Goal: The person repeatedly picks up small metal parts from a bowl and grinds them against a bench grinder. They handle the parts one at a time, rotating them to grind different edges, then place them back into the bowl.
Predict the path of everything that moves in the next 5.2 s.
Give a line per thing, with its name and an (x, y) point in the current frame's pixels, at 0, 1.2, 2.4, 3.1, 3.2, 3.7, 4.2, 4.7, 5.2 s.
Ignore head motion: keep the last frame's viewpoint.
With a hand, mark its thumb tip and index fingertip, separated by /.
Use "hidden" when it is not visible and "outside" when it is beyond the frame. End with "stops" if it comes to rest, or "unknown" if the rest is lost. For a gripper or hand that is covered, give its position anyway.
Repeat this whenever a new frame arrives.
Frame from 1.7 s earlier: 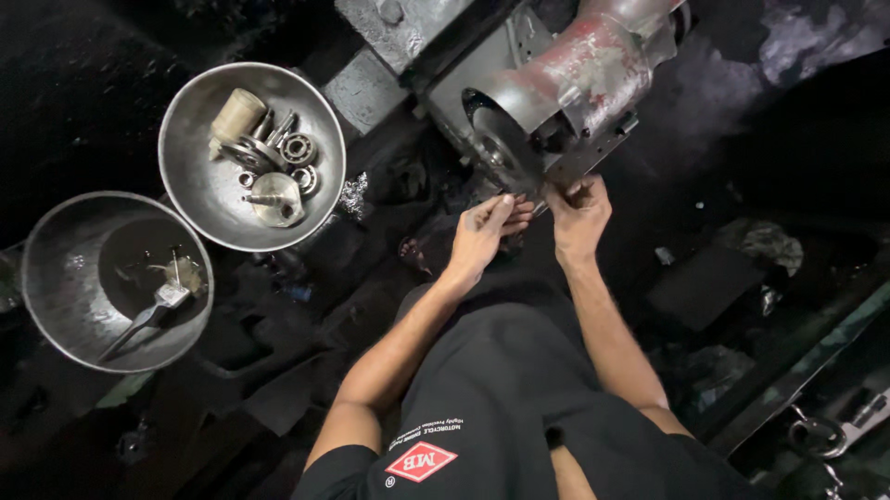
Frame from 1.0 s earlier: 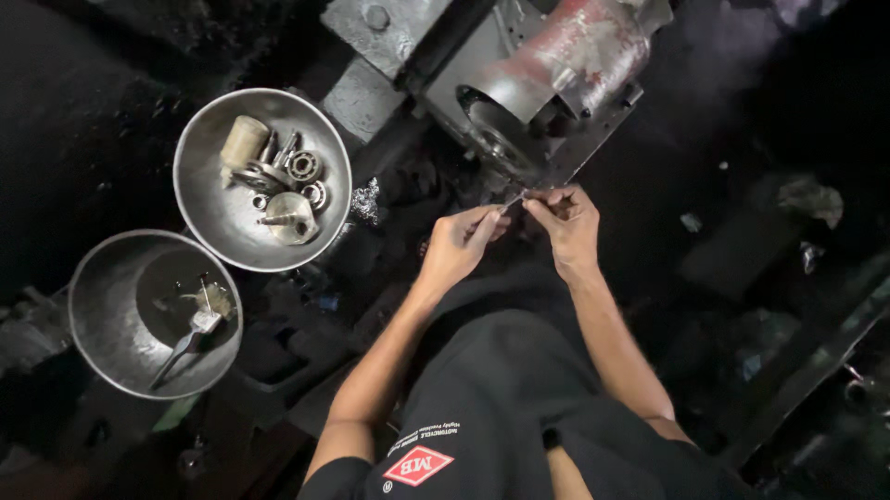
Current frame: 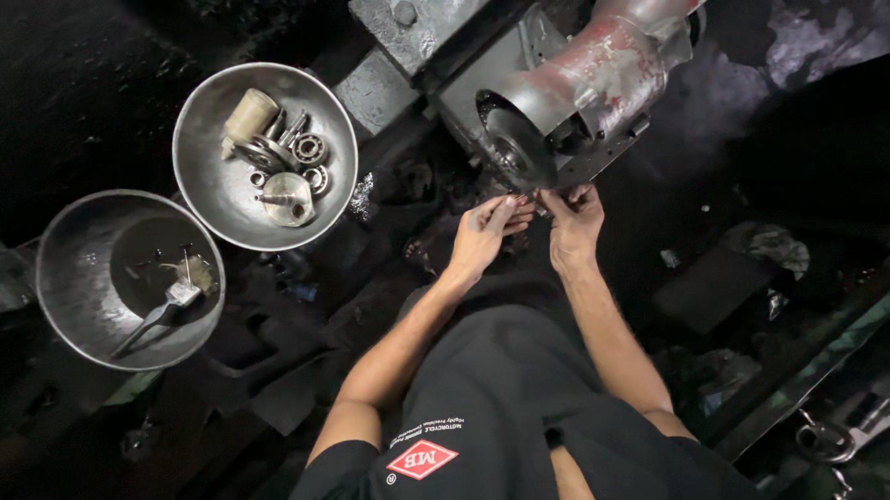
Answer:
left hand: (509, 201)/(526, 199) (512, 202)/(530, 202) (507, 204)/(525, 202) (522, 227)/(522, 212) (519, 221)/(524, 216) (515, 197)/(532, 197) (519, 196)/(535, 196) (528, 196)/(544, 202) (517, 197)/(534, 198)
right hand: (547, 194)/(569, 194) (546, 193)/(548, 192) (545, 194)/(551, 191) (546, 210)/(549, 205) (548, 208)/(553, 204) (555, 193)/(557, 191) (551, 196)/(553, 193) (562, 191)/(566, 186) (552, 192)/(555, 189)

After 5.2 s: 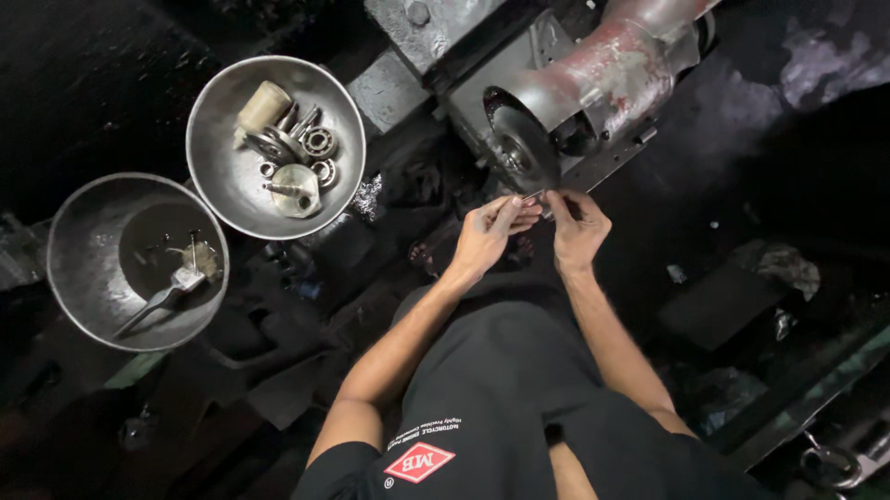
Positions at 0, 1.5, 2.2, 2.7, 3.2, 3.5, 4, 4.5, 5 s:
small metal engine valve: (535, 196) (539, 195) (526, 198) (538, 200) (532, 200) (532, 199) (522, 217) (529, 203) (533, 204)
left hand: (515, 201)/(532, 202) (524, 198)/(533, 199) (504, 206)/(516, 202) (518, 204)/(537, 207) (509, 204)/(527, 206) (511, 199)/(529, 203) (509, 233)/(511, 218) (508, 208)/(524, 208) (511, 208)/(529, 207)
right hand: (550, 197)/(553, 193) (558, 193)/(562, 188) (542, 206)/(544, 200) (557, 192)/(561, 190) (548, 199)/(550, 197) (549, 201)/(552, 198) (539, 219)/(540, 212) (548, 199)/(552, 191) (548, 203)/(551, 198)

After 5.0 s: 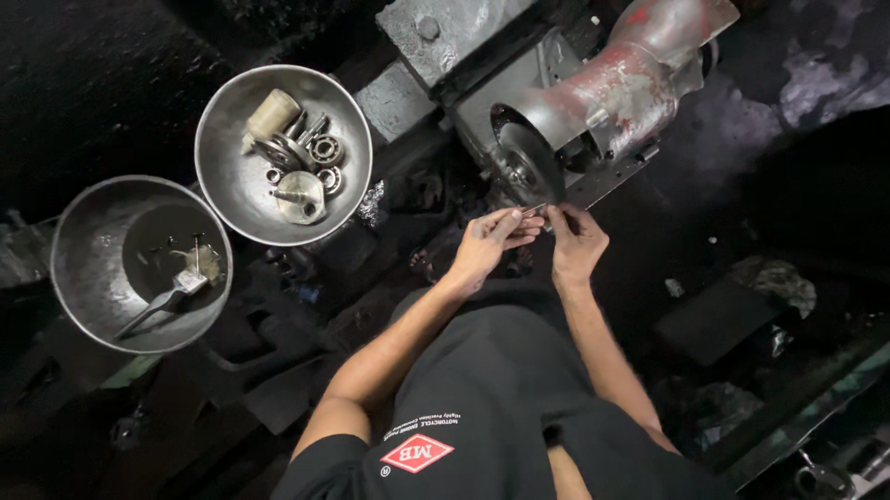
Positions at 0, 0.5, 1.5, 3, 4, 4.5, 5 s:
small metal engine valve: (537, 208) (534, 213) (518, 221) (512, 208) (514, 212) stops
left hand: (515, 212)/(532, 211) (523, 221)/(532, 222) (502, 234)/(514, 228) (507, 225)/(514, 209) (512, 225)/(515, 209) (518, 228)/(524, 212) (513, 233)/(512, 221)
right hand: (551, 207)/(554, 203) (550, 216)/(552, 209) (531, 223)/(522, 211) (518, 209)/(515, 205) (516, 208)/(516, 206) (520, 208)/(522, 208) (514, 221)/(516, 214)

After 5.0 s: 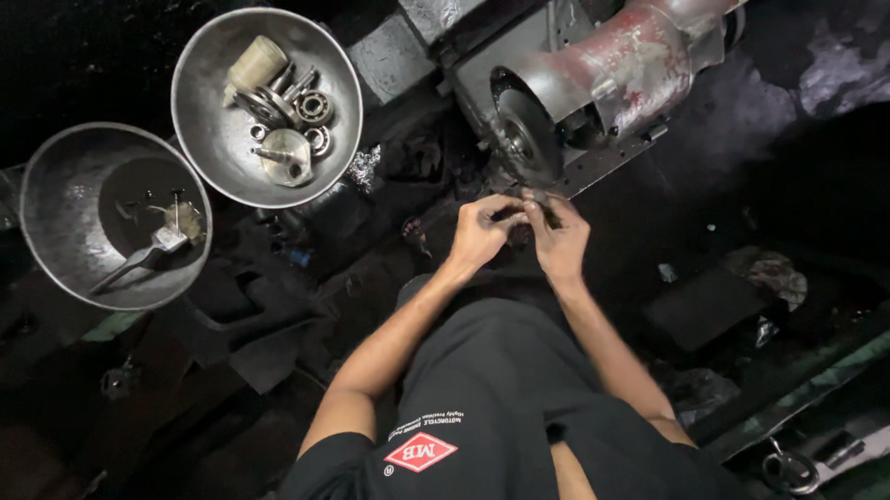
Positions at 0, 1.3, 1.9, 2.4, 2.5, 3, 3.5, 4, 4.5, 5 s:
left hand: (525, 215)/(524, 203) (521, 200)/(529, 191) (519, 215)/(524, 201) (521, 201)/(519, 186) (522, 202)/(521, 186) (516, 202)/(524, 188) (532, 214)/(533, 201) (512, 204)/(513, 188) (517, 201)/(517, 187) (517, 205)/(528, 197)

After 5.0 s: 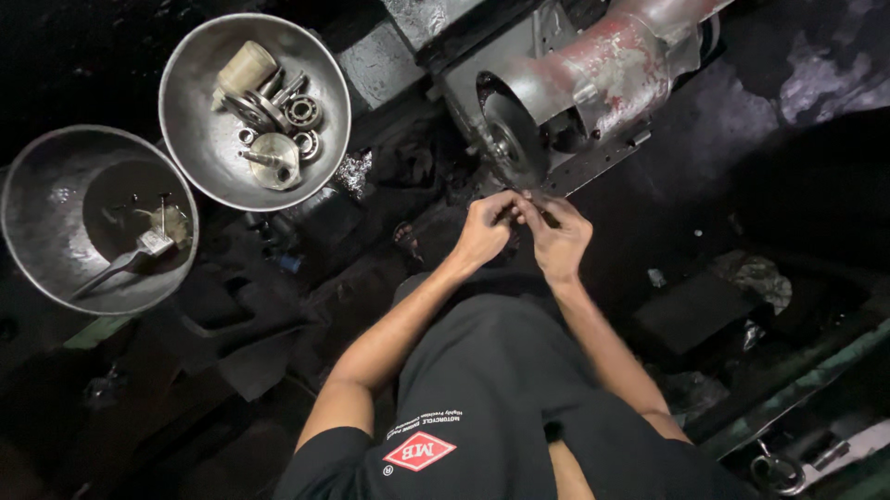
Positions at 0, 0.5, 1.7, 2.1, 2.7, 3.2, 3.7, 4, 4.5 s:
small metal engine valve: (526, 196) (507, 204) (516, 216) (531, 201) (539, 192) (536, 190) stops
left hand: (516, 211)/(526, 203) (507, 210)/(504, 197) (505, 219)/(508, 208) (522, 202)/(524, 199) (530, 193)/(530, 196) (529, 191)/(528, 192) (525, 188)/(523, 189) stops
right hand: (523, 204)/(529, 196) (515, 200)/(499, 193) (526, 223)/(529, 218) (532, 210)/(535, 200) (544, 196)/(534, 203) (543, 189)/(534, 199) (537, 191)/(536, 192) (543, 185)/(535, 189) (539, 182)/(534, 200)

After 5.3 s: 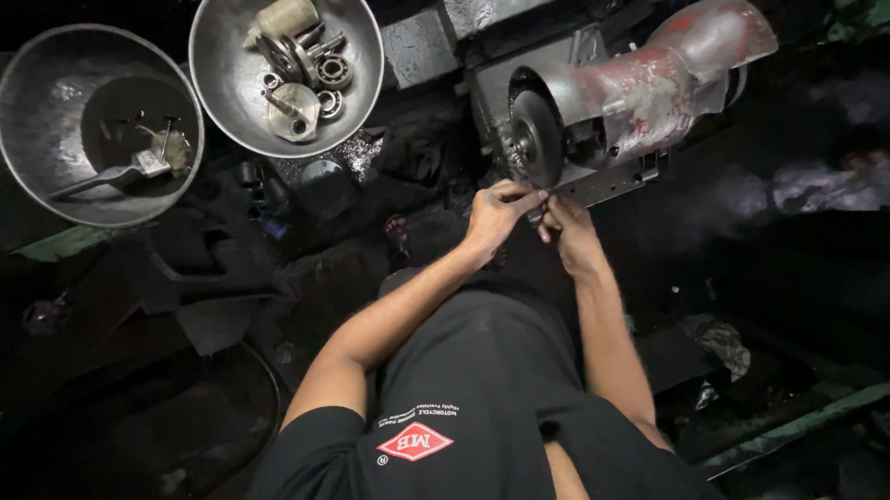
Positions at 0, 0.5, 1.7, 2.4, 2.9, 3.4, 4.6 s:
small metal engine valve: (548, 197) (549, 193) (488, 199) (112, 119) hidden hidden hidden
small metal engine valve: (167, 135) (167, 135) (167, 135) (167, 135) hidden hidden (524, 189)
left hand: (542, 195)/(537, 192) (541, 192)/(536, 189) (475, 183)/(471, 175) (118, 117)/(108, 108) (198, 133)/(177, 133) (212, 71)/(186, 66) (507, 199)/(510, 215)
right hand: (554, 198)/(542, 205) (548, 198)/(544, 197) (509, 208)/(495, 204) (480, 202)/(474, 202) (461, 202)/(456, 203) (471, 197)/(466, 197) (547, 192)/(554, 185)

